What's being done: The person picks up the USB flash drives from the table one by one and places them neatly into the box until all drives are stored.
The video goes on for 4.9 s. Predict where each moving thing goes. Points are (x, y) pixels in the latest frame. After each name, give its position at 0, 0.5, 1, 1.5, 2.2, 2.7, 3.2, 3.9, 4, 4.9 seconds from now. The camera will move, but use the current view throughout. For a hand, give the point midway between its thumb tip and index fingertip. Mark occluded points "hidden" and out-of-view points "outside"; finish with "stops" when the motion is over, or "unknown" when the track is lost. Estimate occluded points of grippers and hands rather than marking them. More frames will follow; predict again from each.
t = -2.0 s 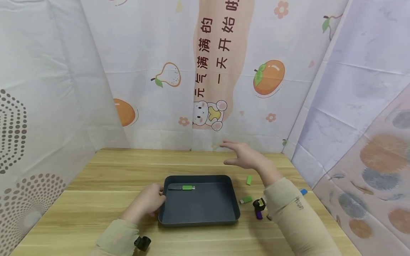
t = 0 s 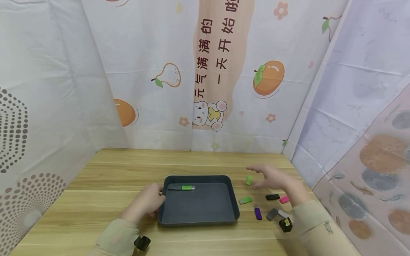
green USB flash drive: (246, 201) (246, 201) (246, 201) (246, 201) (245, 201) (245, 201) (245, 200) (246, 196) (246, 195) (245, 179)
right hand: (249, 179) (248, 187) (247, 195) (246, 200) (247, 203) (247, 204) (248, 204) (249, 201) (250, 199) (248, 183)

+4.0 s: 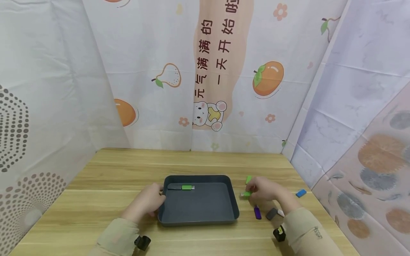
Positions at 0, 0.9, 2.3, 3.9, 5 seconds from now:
green USB flash drive: (245, 195) (245, 178) (228, 164) (204, 179) (201, 184)
right hand: (249, 198) (247, 182) (229, 168) (206, 184) (203, 188)

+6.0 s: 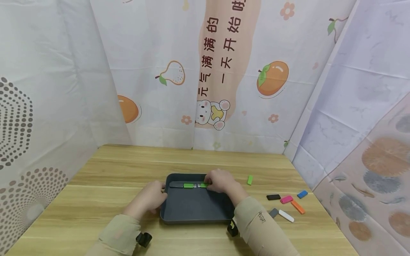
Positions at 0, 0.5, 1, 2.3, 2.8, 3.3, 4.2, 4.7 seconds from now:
right hand: (205, 188) (207, 185) (209, 178) (229, 161) (241, 163) (253, 165) (271, 180) (273, 188)

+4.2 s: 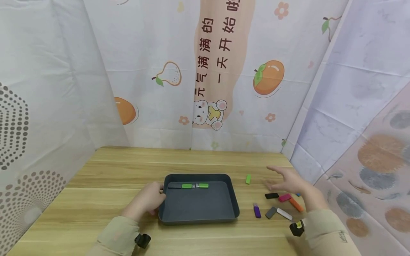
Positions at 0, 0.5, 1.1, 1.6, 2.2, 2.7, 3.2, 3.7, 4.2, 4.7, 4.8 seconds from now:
black USB flash drive: (272, 196) (272, 196) (272, 196) (272, 196) (272, 196) (272, 196) (271, 193) (272, 187) (272, 184) (263, 180) (261, 179)
right hand: (269, 178) (271, 187) (273, 195) (274, 199) (274, 200) (275, 201) (275, 198) (276, 193) (275, 187) (266, 183) (264, 183)

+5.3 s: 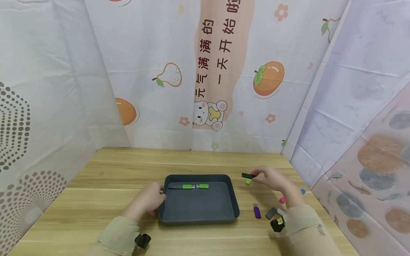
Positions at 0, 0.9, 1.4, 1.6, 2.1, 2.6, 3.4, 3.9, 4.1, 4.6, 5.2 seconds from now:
black USB flash drive: (248, 176) (231, 172) (225, 173) (223, 175) (221, 178) (219, 181) (217, 186) stops
right hand: (251, 180) (234, 175) (227, 176) (225, 178) (223, 181) (221, 184) (219, 188) (219, 188) (218, 188) (218, 187) (224, 177)

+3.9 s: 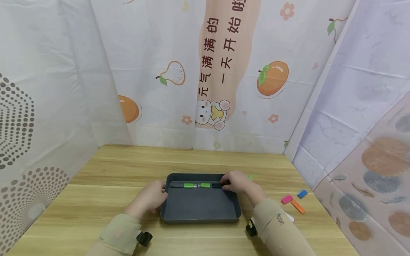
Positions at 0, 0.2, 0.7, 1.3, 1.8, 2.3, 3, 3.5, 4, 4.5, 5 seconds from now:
right hand: (220, 188) (220, 188) (220, 187) (226, 177) (233, 167) (243, 164) (260, 165) (271, 170) (282, 173) (294, 178) (300, 186)

